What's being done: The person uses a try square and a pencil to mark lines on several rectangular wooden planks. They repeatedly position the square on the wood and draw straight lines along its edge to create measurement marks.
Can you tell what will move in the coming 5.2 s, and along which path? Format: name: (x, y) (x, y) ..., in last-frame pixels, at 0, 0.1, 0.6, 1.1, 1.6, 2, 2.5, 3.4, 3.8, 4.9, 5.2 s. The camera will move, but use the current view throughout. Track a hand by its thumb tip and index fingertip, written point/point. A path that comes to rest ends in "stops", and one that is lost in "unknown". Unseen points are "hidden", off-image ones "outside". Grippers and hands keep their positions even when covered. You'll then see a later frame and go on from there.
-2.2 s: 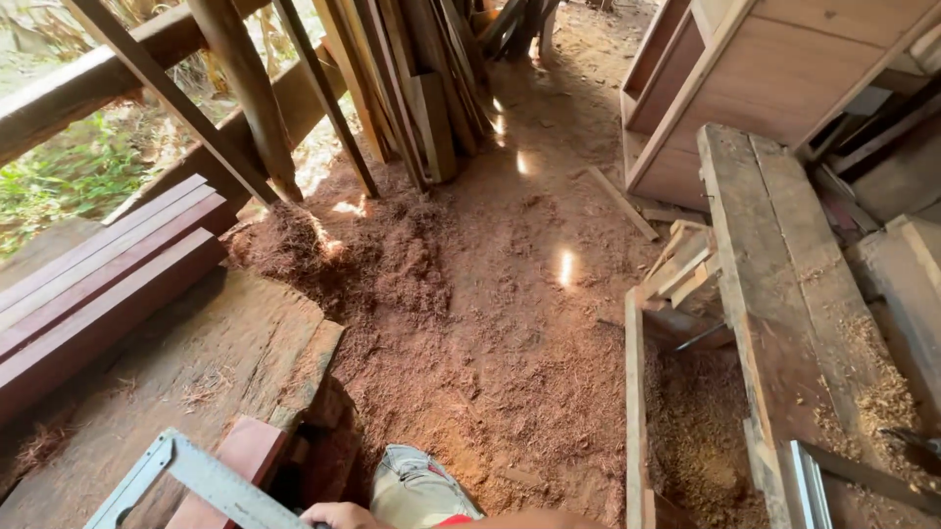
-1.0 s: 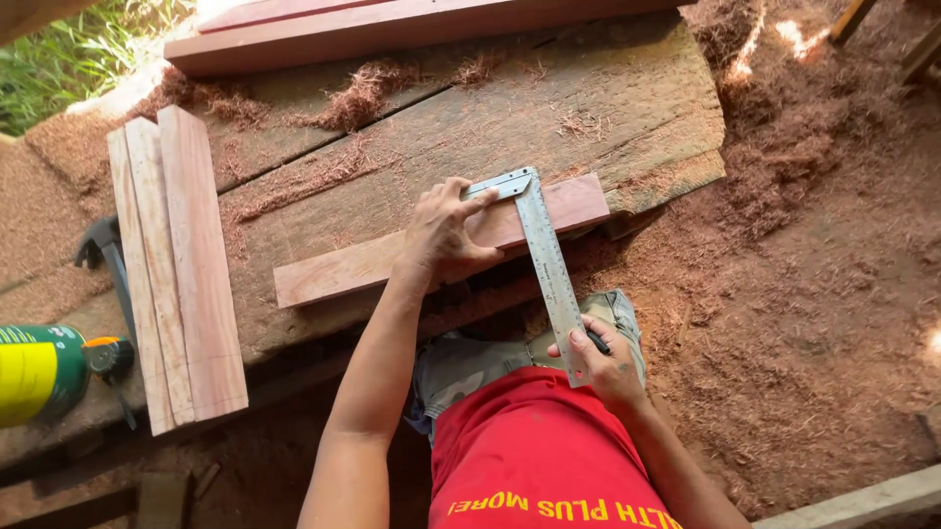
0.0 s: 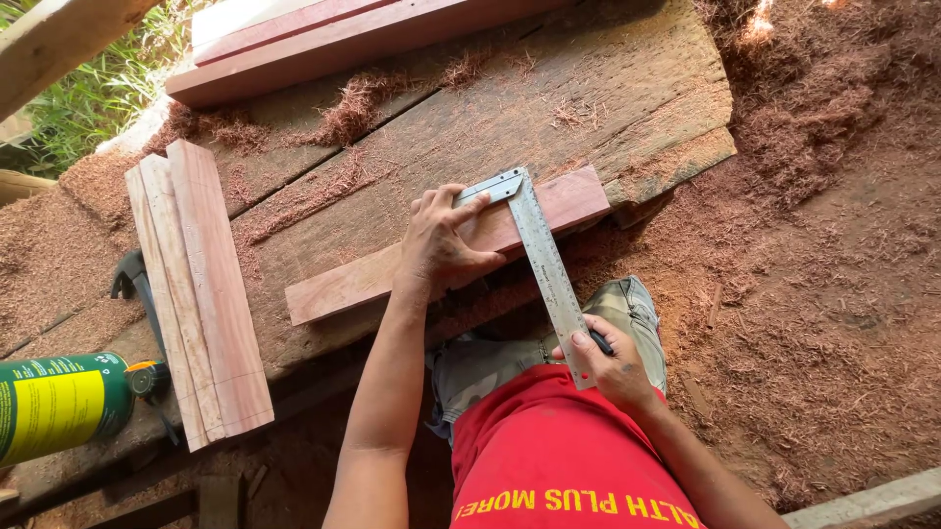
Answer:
pen with black cap: (597, 339) (597, 339) (597, 341) (650, 230) (576, 193) (578, 224) (560, 201) (576, 215) (573, 211) (565, 209) (636, 254)
right hand: (577, 335)/(563, 327) (577, 335)/(563, 326) (577, 336)/(562, 326) (656, 224)/(641, 216) (572, 184)/(567, 189) (561, 216)/(571, 227) (540, 197)/(543, 197) (562, 215)/(567, 212) (558, 211)/(576, 217) (549, 213)/(554, 208) (624, 256)/(623, 251)

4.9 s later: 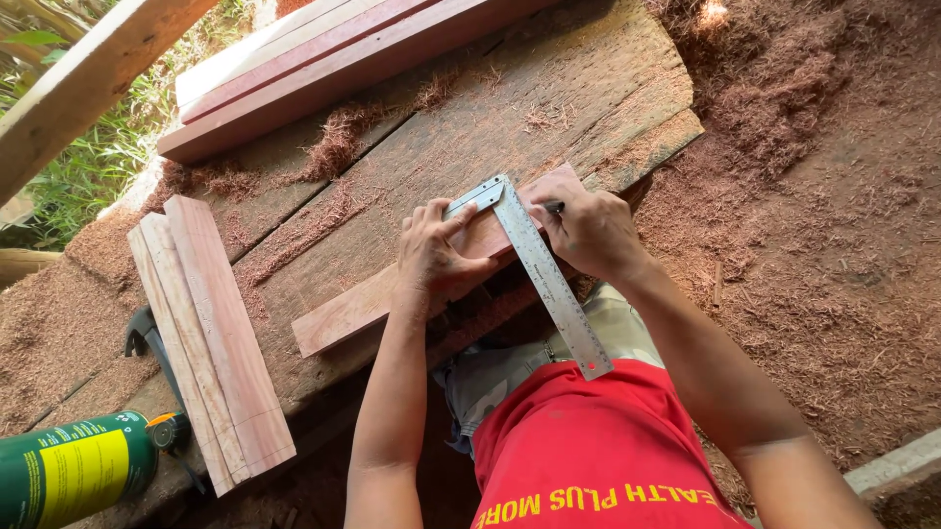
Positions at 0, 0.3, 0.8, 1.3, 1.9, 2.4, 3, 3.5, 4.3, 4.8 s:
metal try square: (528, 242) (526, 242) (562, 224) (564, 225) (564, 227) (565, 224) (565, 223) (567, 221) (870, 155) (609, 210)
pen with black cap: (548, 206) (625, 239) (652, 241) (656, 242) (661, 236) (591, 172) (606, 171) (647, 202) (854, 221) (644, 228)
left hand: (495, 269)/(472, 206) (492, 267)/(470, 205) (525, 247)/(507, 185) (522, 250)/(507, 184) (522, 250)/(506, 184) (524, 250)/(510, 185) (527, 247)/(510, 183) (525, 247)/(510, 183) (506, 281)/(473, 215) (489, 260)/(465, 203)
right hand: (533, 213)/(538, 207) (613, 243)/(612, 238) (644, 242)/(643, 233) (650, 241)/(648, 234) (655, 236)/(653, 228) (582, 175)/(580, 167) (589, 173)/(588, 170) (634, 219)/(642, 232) (798, 195)/(810, 161) (621, 226)/(612, 212)

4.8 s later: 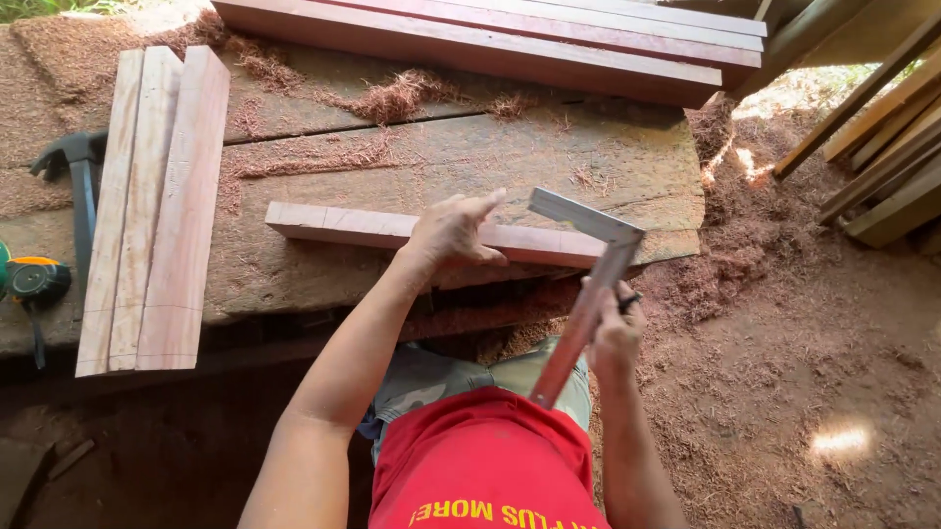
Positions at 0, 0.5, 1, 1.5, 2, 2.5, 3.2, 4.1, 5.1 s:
metal try square: (607, 275) (551, 254) (546, 245) stops
pen with black cap: (626, 303) (586, 284) (605, 250) (603, 248) (599, 247) (660, 285) (583, 267) (577, 306) (626, 254)
short pinkish wooden plank: (438, 235) (445, 221) (444, 219) (447, 219) (447, 219) (445, 221) (446, 219) (448, 219) (454, 221)
left hand: (497, 262)/(502, 203) (511, 217)/(501, 206) (496, 209)/(491, 200) (502, 214)/(490, 203) (500, 208)/(487, 199) stops
right hand: (611, 292)/(606, 278) (570, 273)/(569, 273) (569, 249)/(614, 230) (563, 250)/(614, 232) (563, 245)/(614, 230) (689, 272)/(663, 250) (573, 259)/(582, 241) (570, 298)/(572, 283) (612, 246)/(630, 230)

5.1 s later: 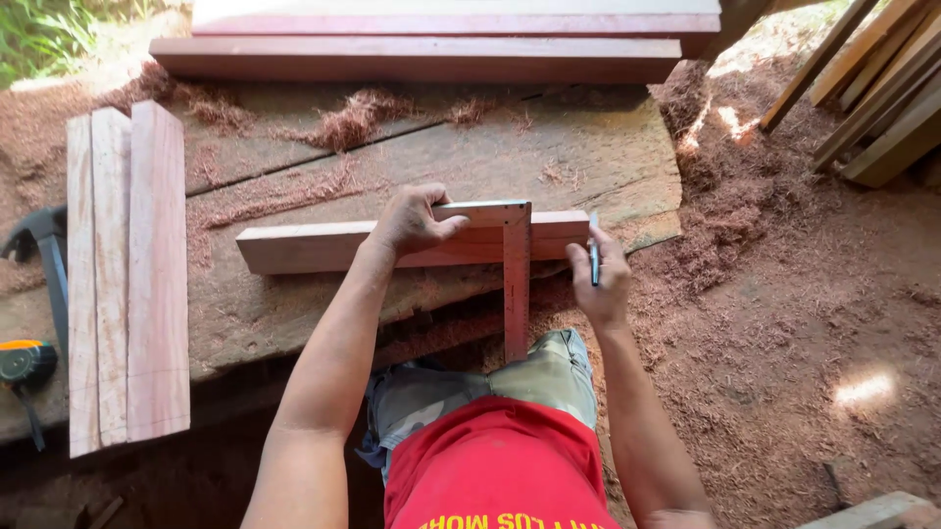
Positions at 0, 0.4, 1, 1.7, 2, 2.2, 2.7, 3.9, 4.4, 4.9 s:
metal try square: (516, 253) (543, 249) (556, 251) (557, 252) (556, 252) (557, 252) (558, 254) (608, 243) (622, 260) (557, 267)
pen with black cap: (594, 250) (592, 258) (591, 264) (599, 257) (594, 275) (592, 273) (596, 313) (619, 338) (612, 359) (558, 366)
left hand: (463, 222)/(441, 214) (493, 219)/(474, 211) (506, 220)/(498, 211) (506, 222)/(498, 211) (506, 223)/(497, 211) (505, 222)/(496, 211) (507, 220)/(497, 210) (496, 248)/(473, 183) (498, 277)/(474, 237) (494, 283)/(489, 183)
right hand: (578, 243)/(594, 225) (575, 239)/(583, 223) (574, 246)/(583, 224) (587, 250)/(593, 231) (593, 273)/(596, 251) (590, 271)/(590, 251) (598, 305)/(591, 296) (601, 315)/(597, 306) (596, 334)/(591, 330) (540, 349)/(532, 346)

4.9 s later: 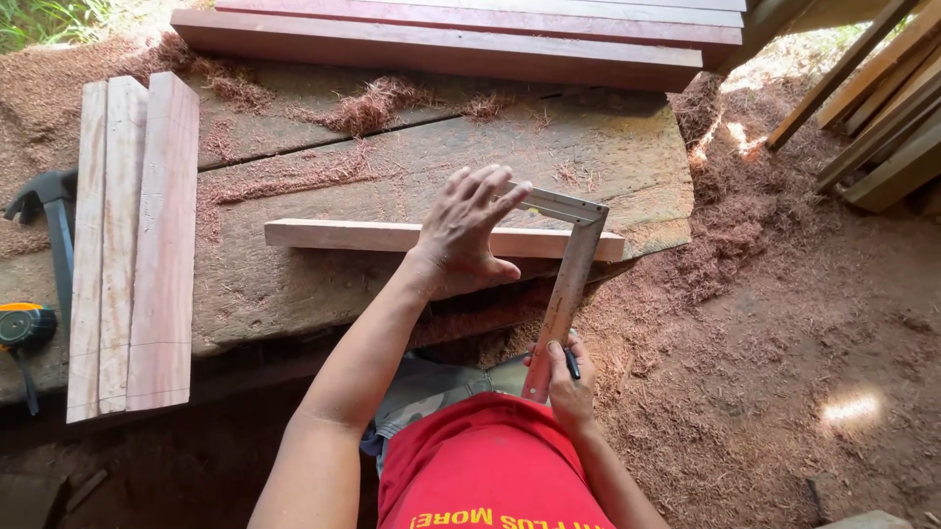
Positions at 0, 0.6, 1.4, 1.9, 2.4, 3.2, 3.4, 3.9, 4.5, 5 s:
metal try square: (576, 264) (552, 267) stops
pen with black cap: (570, 361) (568, 358) (570, 361) (643, 313) (613, 299) (597, 296) (589, 297) (584, 298) (603, 296) (610, 326)
short pinkish wooden plank: (444, 240) (455, 236) (465, 238) (458, 242) (451, 244) (449, 242) (449, 243) (448, 244) (450, 244) (456, 242)
left hand: (517, 275)/(521, 176) (520, 261)/(539, 212) (520, 256)/(545, 213) (517, 261)/(541, 222) (512, 267)/(537, 230) (510, 266)/(536, 229) (507, 267)/(536, 230) (508, 268)/(537, 231) (510, 266)/(536, 228) (514, 261)/(535, 218)
right hand: (554, 343)/(546, 340) (551, 346)/(545, 335) (554, 347)/(548, 335) (640, 319)/(636, 297) (610, 293)/(611, 271) (587, 284)/(591, 265) (581, 286)/(585, 270) (577, 286)/(580, 272) (585, 287)/(586, 276) (590, 321)/(589, 304)

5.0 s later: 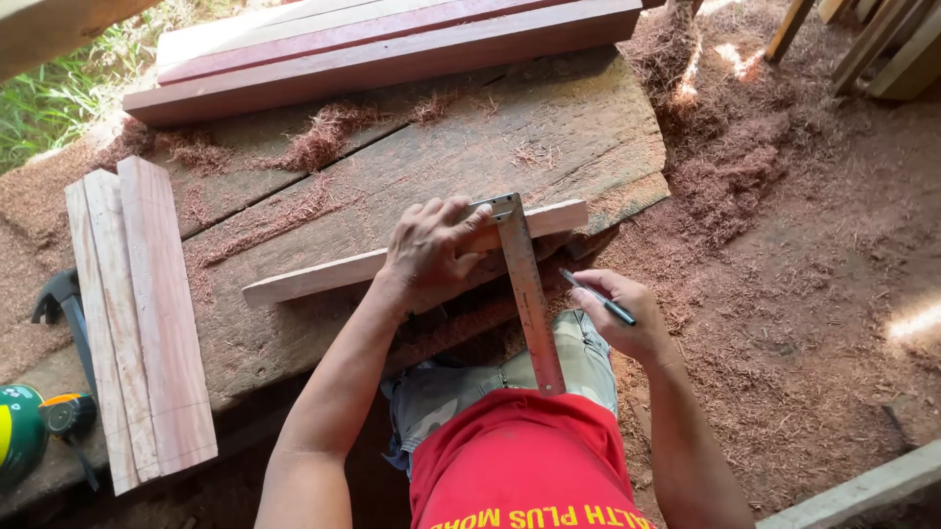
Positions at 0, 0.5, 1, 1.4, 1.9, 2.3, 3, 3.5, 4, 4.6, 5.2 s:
metal try square: (522, 260) (524, 249) (566, 236) (565, 242) (560, 244) (559, 243) (562, 243) (565, 251) stops
pen with black cap: (598, 298) (569, 327) (606, 314) (598, 317) (589, 317) (590, 319) (595, 323) (637, 269) (612, 268) stops
left hand: (480, 258)/(488, 210) (477, 250)/(486, 196) (470, 247)/(472, 178) (517, 247)/(524, 176) (511, 234)/(515, 187) (515, 235)/(517, 185) (514, 238)/(519, 184) (514, 249)/(521, 198) stops
right hand: (576, 298)/(573, 281) (537, 317)/(530, 304) (584, 298)/(578, 279) (579, 304)/(572, 286) (571, 310)/(568, 284) (572, 310)/(568, 286) (576, 309)/(570, 285) (634, 255)/(631, 235) (602, 259)/(600, 239) stops

